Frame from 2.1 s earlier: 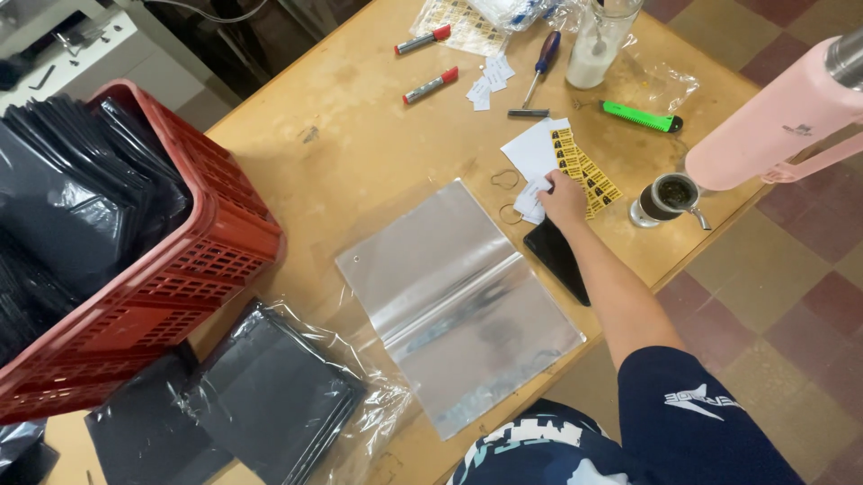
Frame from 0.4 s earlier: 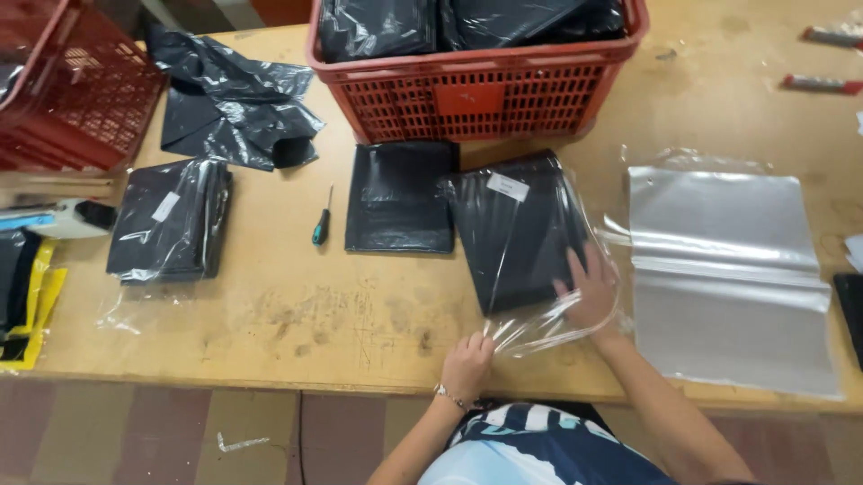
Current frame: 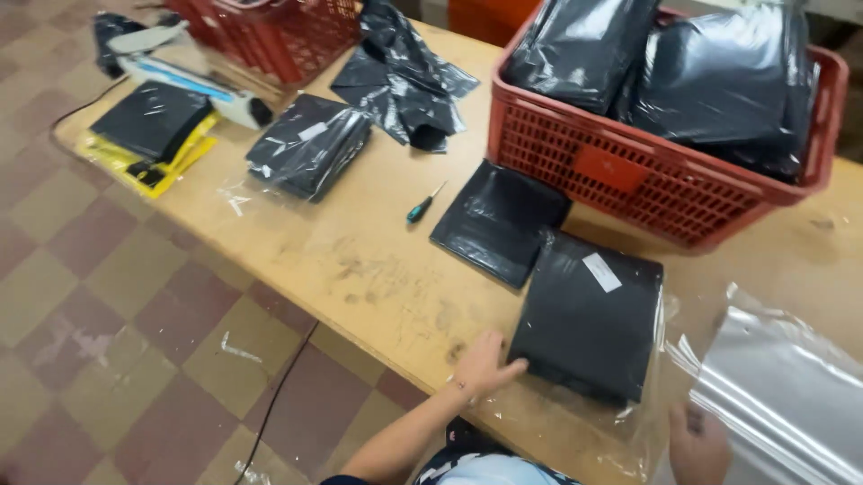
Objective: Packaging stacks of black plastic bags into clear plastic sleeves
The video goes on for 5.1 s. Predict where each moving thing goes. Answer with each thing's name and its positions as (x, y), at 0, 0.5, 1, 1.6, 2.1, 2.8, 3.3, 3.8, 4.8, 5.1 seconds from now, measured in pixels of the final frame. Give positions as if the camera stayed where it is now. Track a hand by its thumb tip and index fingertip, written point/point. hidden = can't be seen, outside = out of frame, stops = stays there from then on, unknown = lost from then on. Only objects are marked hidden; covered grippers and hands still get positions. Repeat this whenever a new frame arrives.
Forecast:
small white paper label: (601, 272) (590, 286) (489, 253) (393, 143) (391, 152) stops
stack of black bags in clear sleeve: (589, 319) (584, 335) (483, 303) (391, 193) (378, 191) (372, 178) stops
thick stack of black plastic bags: (715, 78) (715, 78) (715, 78) (715, 78) (715, 78) (724, 87) (723, 81) (746, 2) (592, 328) (596, 325)
left hand: (524, 362)/(502, 353) (542, 366)/(530, 361) (400, 301)/(407, 292) (331, 203)/(324, 194) (401, 223)/(403, 214) unknown
right hand: (675, 405)/(684, 410) (624, 355)/(643, 329) (497, 356)/(503, 344) (388, 202)/(414, 186) (470, 257)/(478, 247) (759, 109)/(802, 130) (731, 98)/(774, 104) outside (608, 391)/(632, 396) (623, 398)/(635, 410)

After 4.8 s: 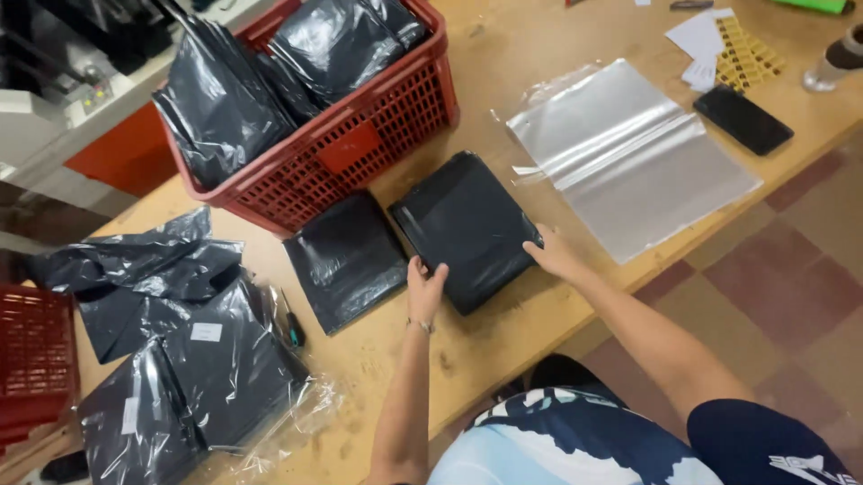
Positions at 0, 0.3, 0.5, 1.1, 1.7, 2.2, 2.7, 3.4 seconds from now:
left hand: (449, 262)/(420, 254) (467, 313)/(448, 292) (462, 300)/(448, 288) (460, 316)/(455, 307) (441, 308)/(443, 307) (434, 304)/(435, 315) (449, 308)/(437, 312) (448, 282)/(436, 286)
right hand: (522, 245)/(535, 227) (532, 237)/(546, 232) (517, 228)/(523, 231) (513, 235)/(527, 228) (521, 233)/(528, 224) (513, 243)/(524, 252) (518, 244)/(527, 232) (506, 236)/(517, 228)

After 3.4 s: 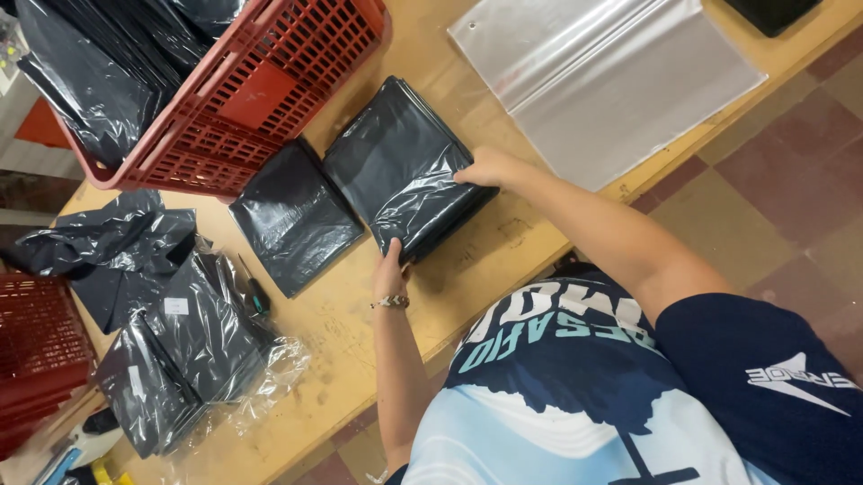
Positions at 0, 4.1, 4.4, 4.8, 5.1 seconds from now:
thick stack of black plastic bags: (405, 168) (420, 212) (437, 193) stops
left hand: (398, 237)/(391, 240) (470, 230)/(474, 229) (465, 223)/(465, 221) (475, 228)/(469, 215) (490, 228)/(477, 215)

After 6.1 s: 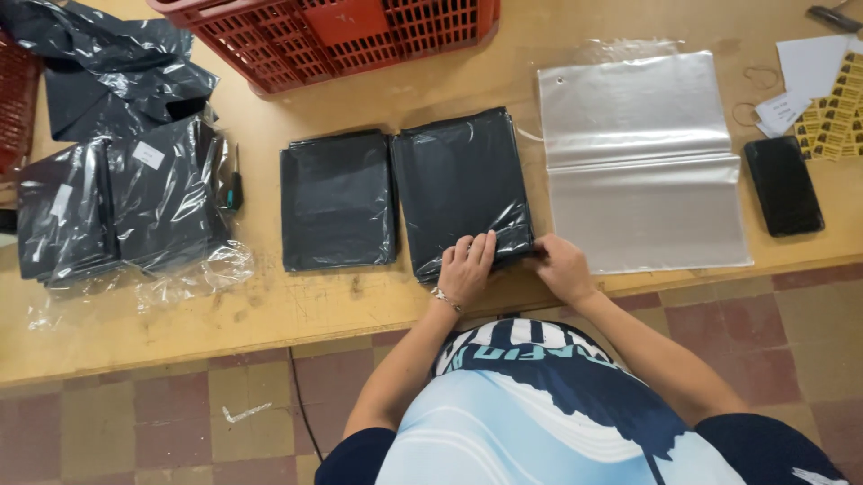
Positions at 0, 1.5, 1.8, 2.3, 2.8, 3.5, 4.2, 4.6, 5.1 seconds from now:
thick stack of black plastic bags: (461, 191) (351, 196) (345, 201) (358, 253) (349, 251) stops
clear plastic sleeve: (642, 162) (642, 162) (642, 162) (642, 162) (642, 162) (642, 162) (642, 162) (642, 162) (592, 120)
left hand: (491, 256)/(493, 234) (302, 236)/(293, 221) (309, 230)/(293, 226) (322, 286)/(304, 274) (343, 280)/(327, 273) (439, 260)/(435, 256) (475, 243)/(472, 242) (535, 167)/(529, 163) (539, 109)/(537, 109)
right hand: (527, 258)/(533, 247) (369, 155)/(391, 150) (361, 164)/(393, 164) (393, 255)/(417, 259) (591, 101)/(619, 77) (623, 91)/(624, 77) (617, 93)/(619, 84) (602, 98)/(599, 94) (583, 105)/(588, 97)

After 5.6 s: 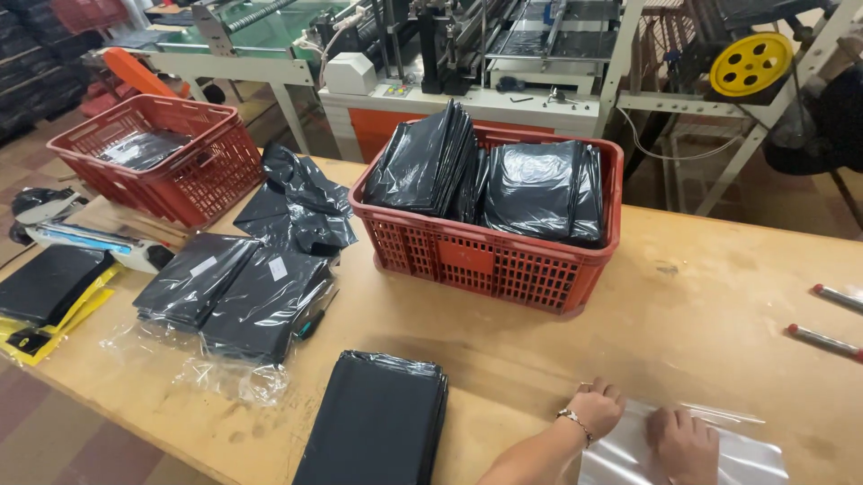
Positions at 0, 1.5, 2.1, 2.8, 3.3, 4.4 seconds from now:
clear plastic sleeve: (674, 451) (672, 441) (677, 449) (632, 422) (520, 417) (385, 389)
left hand: (613, 402)/(614, 403) (586, 402)/(602, 394) (604, 404)/(606, 396) outside (485, 459)/(494, 456) (343, 481)/(351, 439)
right hand: (660, 416)/(669, 419) (611, 408)/(603, 394) (628, 405)/(612, 394) (646, 312)/(646, 310) (468, 434)/(469, 446) (373, 454)/(372, 452)

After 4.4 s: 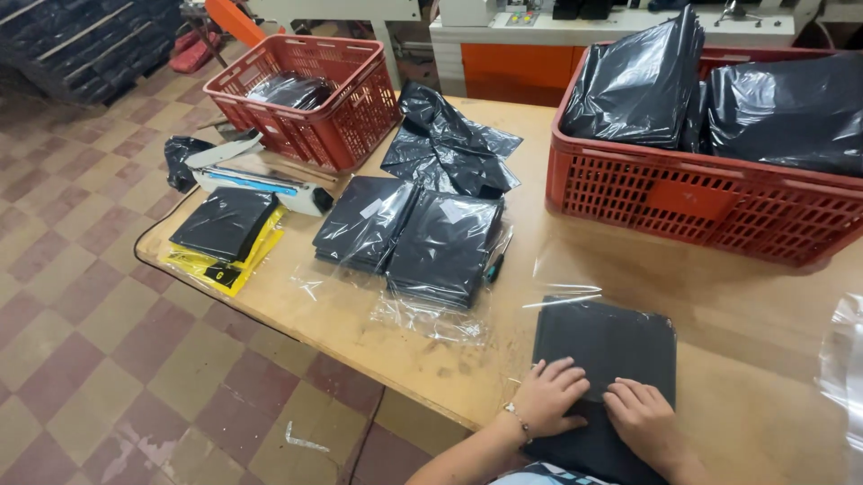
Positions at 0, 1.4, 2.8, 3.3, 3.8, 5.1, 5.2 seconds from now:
clear plastic sleeve: (603, 337) (614, 349) (618, 355) (602, 347) (619, 331) (594, 279) (591, 277)
left hand: (584, 424)/(587, 385) (539, 366)/(547, 366) (560, 377)/(545, 383) (525, 370)/(504, 379) (549, 365)/(529, 350) (557, 320)/(554, 322) (555, 318)/(552, 317)
right hand: (609, 401)/(607, 399) (647, 395)/(645, 396) (606, 368)/(610, 372) (695, 391)/(702, 399) (688, 364)/(708, 374) (663, 345)/(661, 329) (668, 353)/(664, 335)

